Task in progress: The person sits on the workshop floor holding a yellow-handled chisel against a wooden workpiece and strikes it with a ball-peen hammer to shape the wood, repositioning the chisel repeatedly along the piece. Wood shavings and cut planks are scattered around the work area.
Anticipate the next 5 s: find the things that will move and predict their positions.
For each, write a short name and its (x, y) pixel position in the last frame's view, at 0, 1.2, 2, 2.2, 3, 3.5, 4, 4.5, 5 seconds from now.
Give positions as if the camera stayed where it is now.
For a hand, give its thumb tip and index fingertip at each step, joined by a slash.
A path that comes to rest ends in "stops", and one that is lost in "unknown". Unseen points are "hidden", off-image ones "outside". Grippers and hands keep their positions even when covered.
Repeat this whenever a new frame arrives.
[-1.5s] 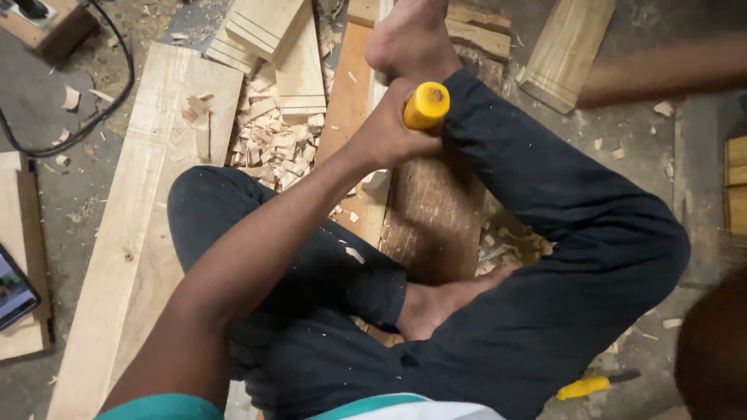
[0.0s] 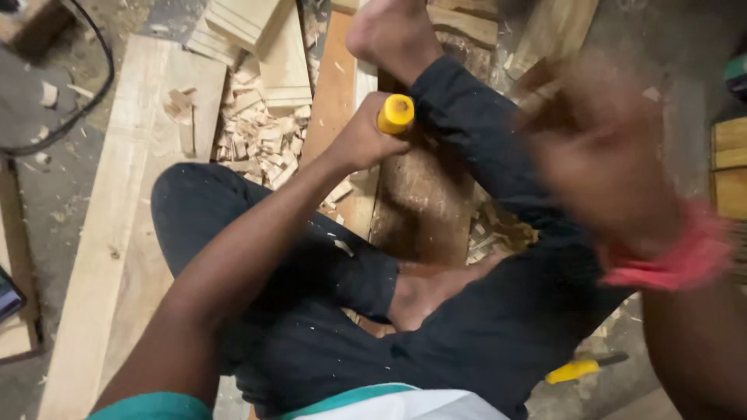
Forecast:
yellow-handled chisel: (394, 115) (409, 64) (416, 102) (416, 90) (409, 97) (403, 108) (400, 115) (396, 132) (412, 90)
ball-peen hammer: (560, 99) (570, 124) (573, 159) (587, 139) (648, 138) (666, 169) (636, 176) (561, 85) (578, 137)
left hand: (409, 144)/(406, 113) (427, 105)/(411, 92) (428, 136)/(431, 90) (425, 129)/(420, 85) (422, 134)/(417, 92) (414, 139)/(412, 119) (410, 149)/(407, 133) (407, 158)/(402, 148) (425, 126)/(411, 83)
right hand: (528, 143)/(524, 123) (513, 164)/(520, 165) (517, 196)/(524, 195) (532, 182)/(537, 179) (543, 114)/(563, 70) (550, 127)/(568, 91) (571, 136)/(580, 105) (515, 138)/(516, 121) (519, 176)/(520, 170)

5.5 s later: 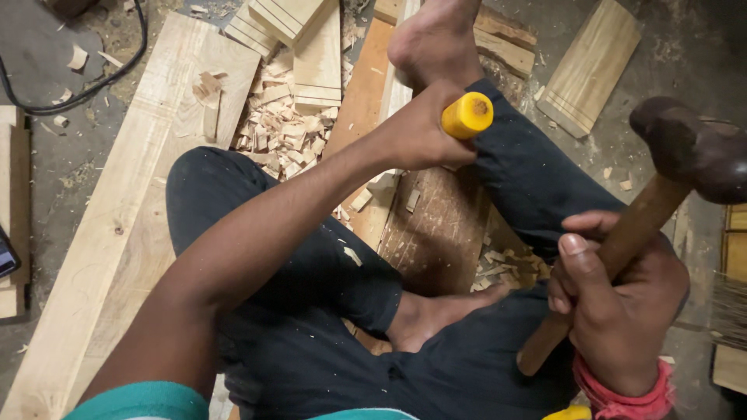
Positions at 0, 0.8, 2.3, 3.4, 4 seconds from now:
yellow-handled chisel: (465, 117) (463, 102) (447, 115) (434, 123) (428, 146)
ball-peen hammer: (649, 210) (642, 207) (504, 152) (491, 156) (496, 152)
left hand: (467, 154)/(470, 132) (470, 142)/(468, 95) (472, 158)/(480, 124) (444, 162)/(447, 149) (435, 178)/(440, 157)
right hand: (572, 236)/(575, 228) (566, 237)/(566, 227) (536, 189)/(541, 159) (512, 209)/(517, 187) (509, 200)/(510, 176)

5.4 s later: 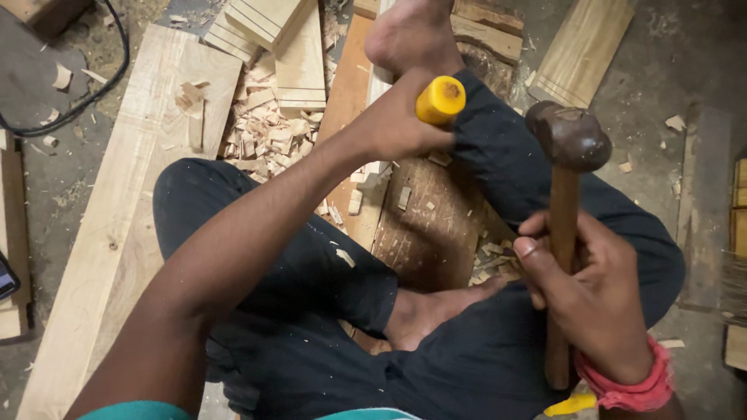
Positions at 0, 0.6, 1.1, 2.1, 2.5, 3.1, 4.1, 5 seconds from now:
yellow-handled chisel: (438, 102) (436, 114) (421, 111) (414, 118) (406, 116) (409, 123) (407, 151) (448, 117)
ball-peen hammer: (565, 204) (531, 120) (476, 131) (478, 139) (461, 151) (474, 145) (450, 153) (554, 223)
left hand: (450, 139)/(444, 92) (442, 152)/(445, 103) (443, 155)/(460, 108) (436, 157)/(441, 139) (424, 156)/(432, 143) (419, 161)/(420, 150) (413, 173)/(417, 155) (458, 161)/(452, 137)
right hand: (520, 245)/(525, 233) (518, 168)/(527, 152) (492, 171)/(501, 149) (490, 186)/(497, 165) (473, 193)/(483, 163) (494, 198)/(501, 175) (471, 190)/(481, 163) (519, 245)/(526, 239)

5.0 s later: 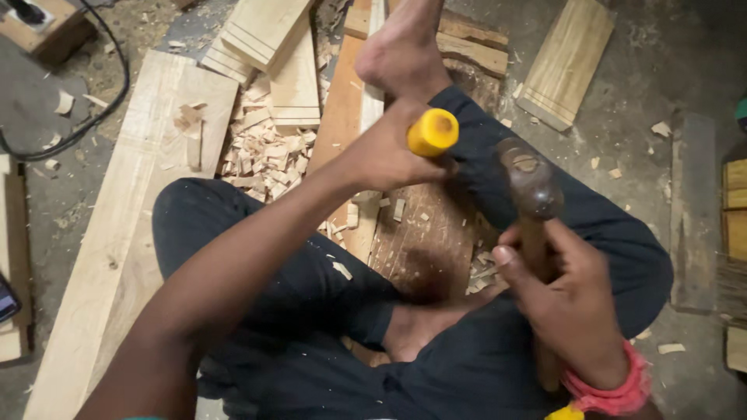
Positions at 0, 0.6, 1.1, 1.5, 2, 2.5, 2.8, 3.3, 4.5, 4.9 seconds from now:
yellow-handled chisel: (431, 134) (420, 138) (410, 141) (410, 141) (395, 144) (395, 148) (403, 149) (399, 153) (387, 166) (313, 176)
ball-peen hammer: (533, 231) (547, 150) (443, 142) (501, 136) (427, 162) (436, 162) (569, 237) (554, 259) (436, 187) (427, 287)
left hand: (442, 174)/(436, 153) (433, 172)/(429, 157) (428, 176)/(427, 163) (425, 176)/(423, 164) (418, 178)/(424, 165) (413, 176)/(412, 155) (410, 182)/(407, 170) (404, 184)/(399, 173) (414, 184)/(414, 166) (336, 145)/(320, 160)
right hand: (502, 253)/(509, 247) (508, 173)/(538, 130) (464, 178)/(472, 107) (480, 185)/(483, 144) (461, 188)/(461, 163) (457, 181)/(463, 153) (566, 187)/(583, 161) (539, 194)/(551, 165) (446, 228)/(453, 201) (418, 277)/(424, 258)

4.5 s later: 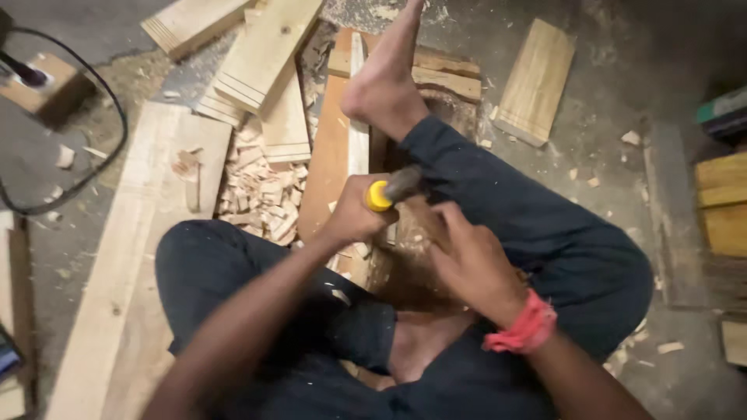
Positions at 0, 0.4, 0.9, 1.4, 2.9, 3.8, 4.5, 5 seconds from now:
yellow-handled chisel: (377, 196) (310, 213) (162, 246) (346, 175) (213, 167) (210, 156) (299, 155) (333, 170)
ball-peen hammer: (423, 213) (422, 309) (390, 338) (390, 338) (390, 338) (390, 338) (390, 338) (413, 314)
notched pale wooden workpiece: (358, 142) (358, 142) (350, 159) (340, 146) (361, 162) (349, 143) (349, 135) (349, 135)
left hand: (403, 211)/(402, 195) (328, 184)/(315, 197) (226, 222)/(187, 216) (351, 194)/(328, 178) (261, 176)/(224, 159) (270, 164)/(246, 165) (353, 168)/(324, 151) (376, 174)/(357, 175)
right hand: (436, 249)/(441, 224) (416, 298)/(419, 278) (364, 196)/(368, 180) (380, 229)/(380, 230) (352, 238)/(363, 237) (339, 215)/(353, 214) (374, 259)/(396, 247) (410, 296)/(415, 276)

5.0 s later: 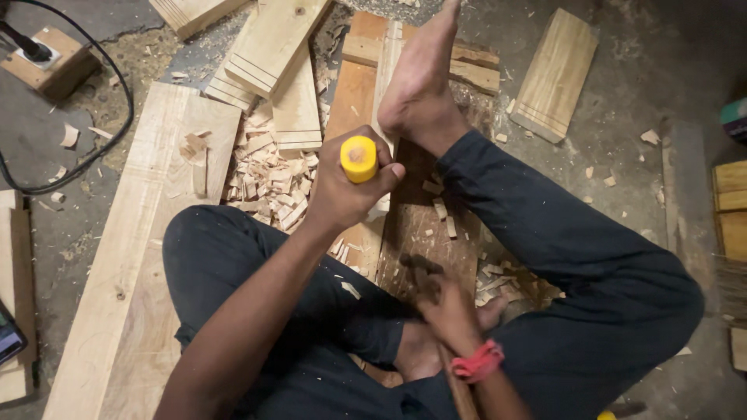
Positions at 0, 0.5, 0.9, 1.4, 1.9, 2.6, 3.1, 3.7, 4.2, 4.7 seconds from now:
yellow-handled chisel: (358, 161) (378, 153) (380, 169) (373, 177) (357, 175) (356, 165) (366, 164) (370, 155) (383, 156) (382, 164)
ball-peen hammer: (438, 315) outside (402, 248) (342, 291) (394, 234) (542, 218) (533, 228) (514, 221) (563, 309) (523, 319)
left hand: (403, 167)/(383, 167) (412, 169)/(394, 165) (409, 184)/(399, 171) (402, 189)/(394, 174) (391, 176)/(372, 177) (399, 179)/(378, 177) (400, 174)/(384, 171) (403, 169)/(389, 167) (411, 171)/(397, 170) (410, 183)/(398, 177)
right hand: (423, 293)/(429, 272) (403, 134)/(402, 58) (459, 199)/(458, 165) (456, 202)/(449, 173) (468, 203)/(460, 168) (507, 201)/(514, 180) (502, 204)/(508, 181) (492, 204)/(499, 185) (538, 161)/(550, 139) (419, 129)/(426, 84)

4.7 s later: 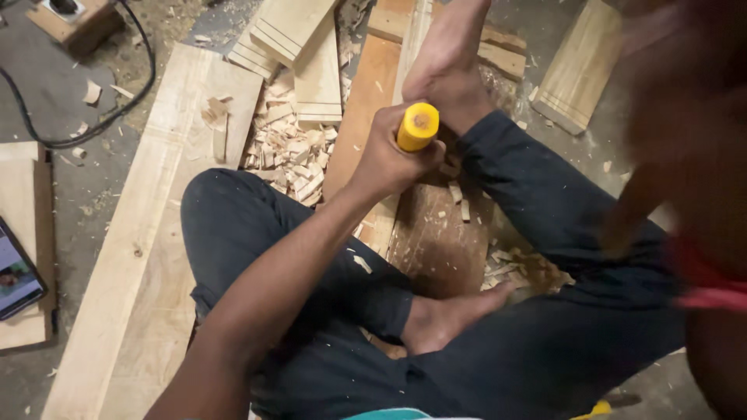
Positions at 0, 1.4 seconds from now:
yellow-handled chisel: (417, 128) (415, 160)
ball-peen hammer: (630, 210) (448, 156)
left hand: (443, 149)/(432, 142) (433, 175)/(438, 156)
right hand: (468, 85)/(481, 37) (475, 190)/(476, 161)

